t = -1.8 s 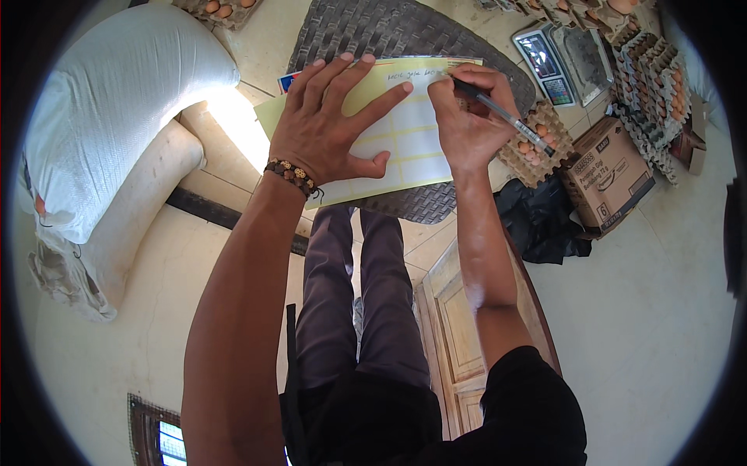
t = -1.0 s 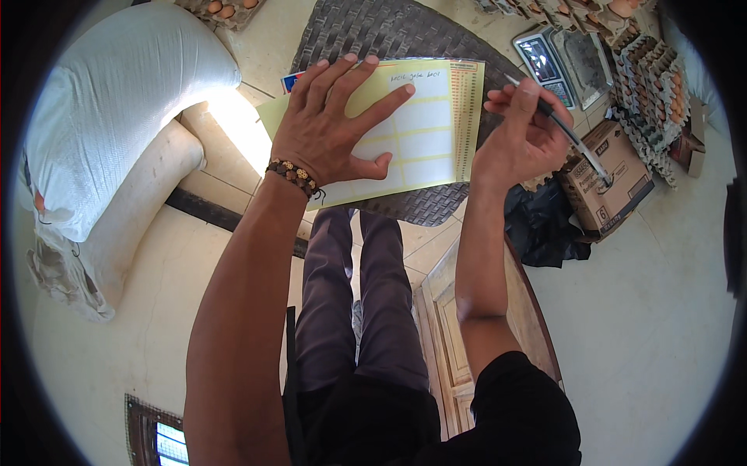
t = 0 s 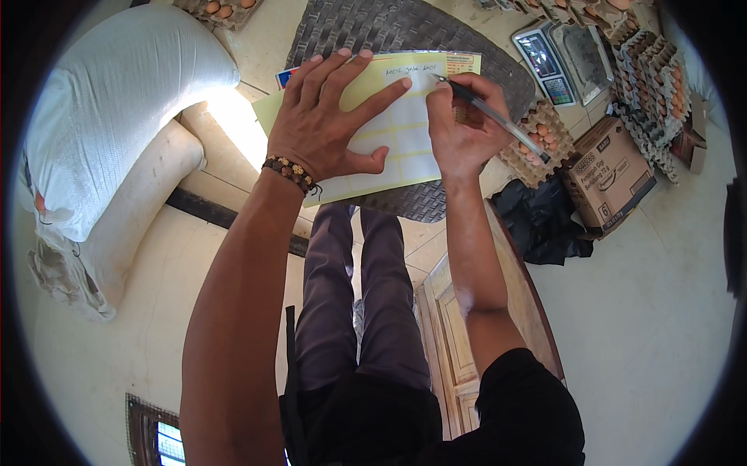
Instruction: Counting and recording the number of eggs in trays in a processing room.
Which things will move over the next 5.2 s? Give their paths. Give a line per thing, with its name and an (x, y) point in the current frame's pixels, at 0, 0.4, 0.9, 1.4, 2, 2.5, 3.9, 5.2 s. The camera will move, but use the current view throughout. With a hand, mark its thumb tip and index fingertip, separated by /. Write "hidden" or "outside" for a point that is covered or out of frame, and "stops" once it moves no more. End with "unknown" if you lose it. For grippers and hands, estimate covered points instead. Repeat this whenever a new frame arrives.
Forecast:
black and clear ballpoint pen: (490, 114) (478, 116) (499, 115) (484, 107) (494, 110) (457, 108) (460, 106) (468, 109)
left hand: (378, 144)/(408, 88) (378, 145)/(408, 87) (377, 144)/(408, 88) (381, 146)/(390, 91) stops
right hand: (439, 85)/(456, 79) (427, 86)/(443, 80) (447, 79)/(464, 75) (416, 83)/(437, 75) (432, 84)/(450, 78) (397, 85)/(413, 79) (395, 86)/(412, 81) (403, 84)/(418, 82)

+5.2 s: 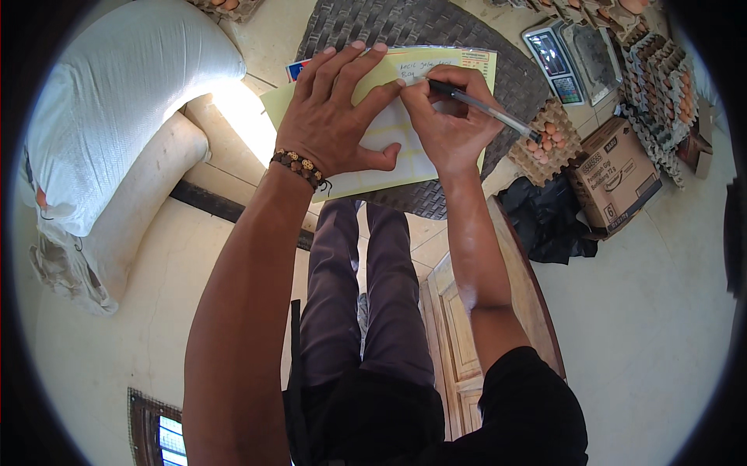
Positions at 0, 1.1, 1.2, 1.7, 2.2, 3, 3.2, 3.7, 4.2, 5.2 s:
black and clear ballpoint pen: (481, 107) (505, 114) (496, 100) (473, 108) (472, 109) (481, 111) (480, 108) (486, 110) stops
left hand: (388, 142)/(397, 88) (389, 145)/(402, 89) (389, 145)/(402, 89) (388, 142)/(387, 92) (387, 141)/(381, 99) (390, 144)/(382, 97) (391, 143)/(383, 96) (389, 141)/(377, 101) (391, 141)/(376, 101) (384, 140)/(367, 104)
right hand: (415, 80)/(431, 78) (438, 78)/(459, 74) (435, 80)/(455, 75) (409, 90)/(426, 83) (406, 91)/(424, 85) (413, 89)/(430, 84) (411, 89)/(428, 83) (417, 88)/(435, 86) stops

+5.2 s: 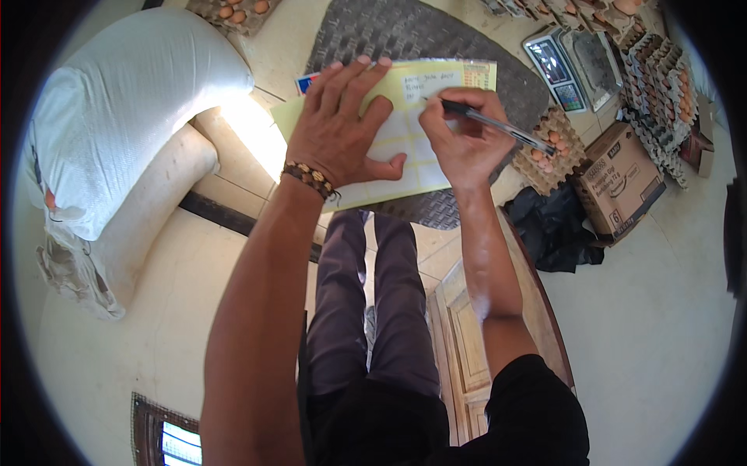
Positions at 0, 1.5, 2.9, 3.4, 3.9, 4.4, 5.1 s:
black and clear ballpoint pen: (495, 123) (482, 129) (482, 128) (487, 129) (483, 129) (494, 157) (473, 99)
yellow sheet of white sticker labels: (382, 134) (384, 133) (383, 130) (382, 130) (380, 131) (383, 132) (375, 115)
left hand: (397, 150)/(381, 114) (398, 140)/(378, 118) (397, 139)/(379, 115) (396, 139)/(379, 116) (397, 139)/(378, 116) (396, 140)/(377, 117) (373, 136)/(375, 78)
right hand: (428, 101)/(447, 96) (433, 106)/(442, 97) (433, 107)/(442, 98) (439, 106)/(449, 97) (435, 107)/(446, 97) (489, 112)/(496, 103) (450, 92)/(492, 85)

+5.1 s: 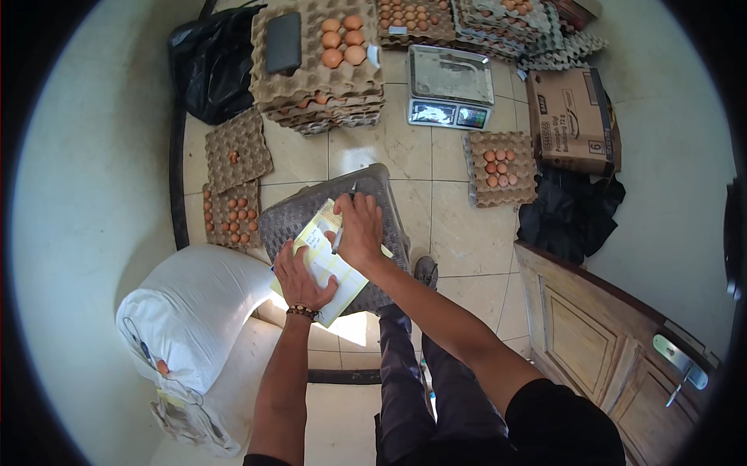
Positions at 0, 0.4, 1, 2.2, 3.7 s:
black and clear ballpoint pen: (343, 224) (339, 243) (390, 272) (578, 464) outside
yellow sheet of white sticker labels: (320, 266) (316, 280) (357, 332) outside outside
small white handwritten sticker label: (317, 236) (317, 236) hidden outside outside
left hand: (329, 276)/(304, 248) (327, 273)/(302, 238) (320, 313)/(315, 300) outside outside
right hand: (333, 230)/(340, 210) (333, 237)/(340, 231) (354, 288)/(364, 247) outside outside

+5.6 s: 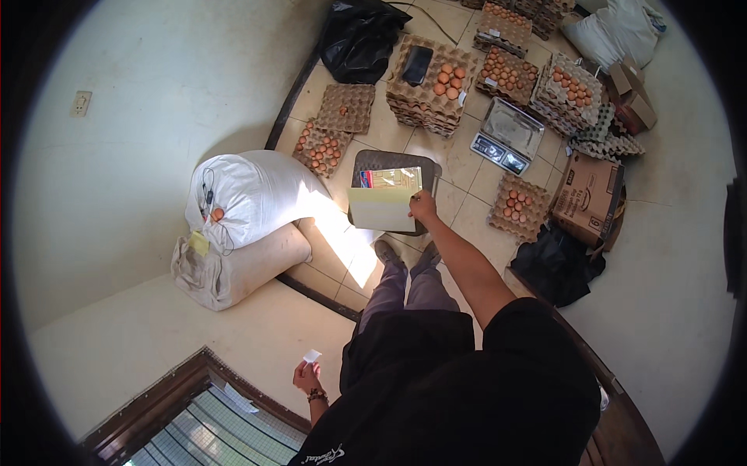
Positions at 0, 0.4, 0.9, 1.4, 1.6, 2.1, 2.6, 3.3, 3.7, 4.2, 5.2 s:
black and clear ballpoint pen: (418, 200) (394, 214) (382, 202) (401, 190) (347, 189) (226, 195) (218, 206) (219, 184) (220, 187) (216, 191) hidden
yellow sheet of white sticker labels: (383, 209) (387, 209) (391, 206) (393, 208) (367, 206) (206, 222) stops
label package with red and blue header: (391, 181) (391, 181) (388, 178) (389, 194) (367, 201) (194, 203) (199, 201) (211, 200) stops
small white handwritten sticker label: (312, 356) (318, 371) (292, 355) (269, 319) (285, 326) (292, 329) (295, 334) (285, 327) (291, 331) (287, 265) (329, 223)
left hand: (308, 360)/(304, 357) (315, 375)/(310, 372) (287, 359)/(284, 356) (268, 322)/(266, 320) (282, 330)/(281, 329) (291, 333)/(288, 332) (293, 340)/(291, 339) (284, 332)/(282, 331) (291, 336)/(288, 335) (287, 274)/(287, 272) (320, 227)/(323, 223)
right hand: (409, 198)/(411, 199) (404, 212)/(406, 215) (380, 198)/(383, 187) (405, 192)/(403, 175) (383, 193)/(381, 182) (209, 206)/(214, 199) (219, 201)/(208, 191) (218, 186)/(220, 183) (219, 187)/(219, 184) (284, 245)/(287, 251) (334, 219)/(334, 220)

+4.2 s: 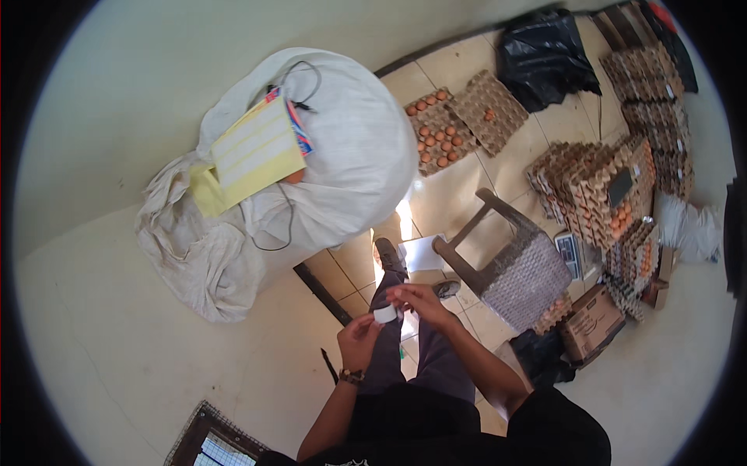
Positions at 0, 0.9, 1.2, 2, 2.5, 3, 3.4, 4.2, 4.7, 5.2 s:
small white handwritten sticker label: (385, 313) (494, 309) (491, 277) (476, 196) (458, 167) (456, 164) (455, 161) (451, 162) (448, 164) (445, 164)
left hand: (377, 323)/(375, 315) (484, 309)/(483, 301) (483, 275)/(482, 265) (441, 221)/(436, 213) (423, 252)/(422, 240) (424, 238)/(423, 228) (421, 237)/(420, 227) (419, 242)/(418, 232) stops
right hand: (399, 288)/(394, 292) (506, 311)/(501, 308) (499, 279)/(493, 277) (476, 196)/(476, 200) (457, 170)/(459, 172) (453, 165)/(454, 167) (453, 161)/(456, 162) (444, 165)/(452, 162) (452, 167)/(455, 165) (451, 161)/(449, 160)

